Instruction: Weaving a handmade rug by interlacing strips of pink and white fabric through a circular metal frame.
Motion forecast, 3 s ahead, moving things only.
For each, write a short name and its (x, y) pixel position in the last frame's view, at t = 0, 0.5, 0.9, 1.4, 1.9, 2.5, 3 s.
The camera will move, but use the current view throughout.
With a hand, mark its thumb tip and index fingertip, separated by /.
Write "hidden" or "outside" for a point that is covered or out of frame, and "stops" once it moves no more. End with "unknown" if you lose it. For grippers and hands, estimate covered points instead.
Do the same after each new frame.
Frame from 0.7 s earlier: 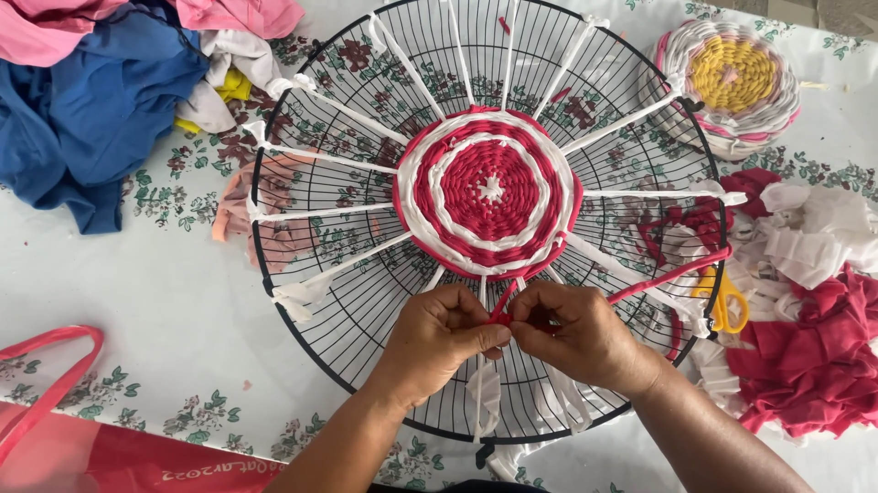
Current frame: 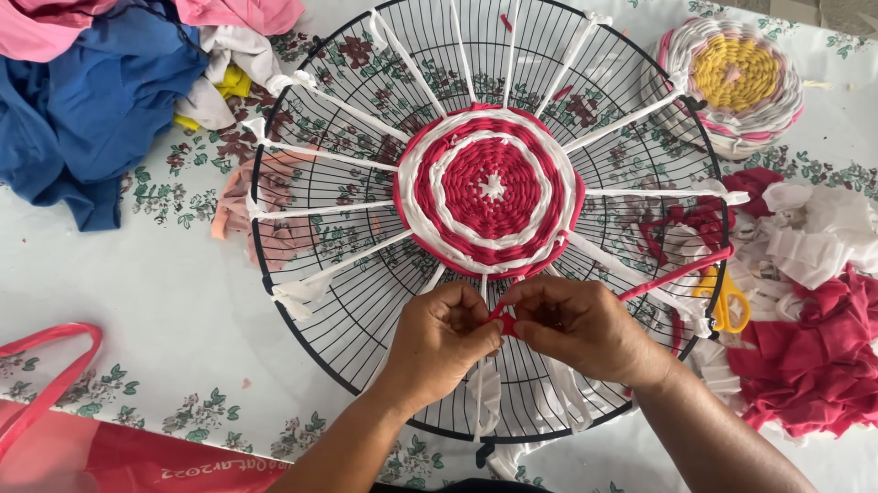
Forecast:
left hand: (505, 330)/(486, 329) (493, 327)/(482, 327) (501, 335)/(490, 333) (489, 304)/(495, 296) (507, 322)/(497, 303) (503, 321)/(498, 311) (496, 314)/(493, 307)
right hand: (516, 334)/(507, 311) (519, 339)/(528, 332) (518, 336)/(508, 307) (530, 321)/(523, 318) (526, 310)/(519, 307) (530, 330)/(521, 321) (529, 328)/(519, 323)

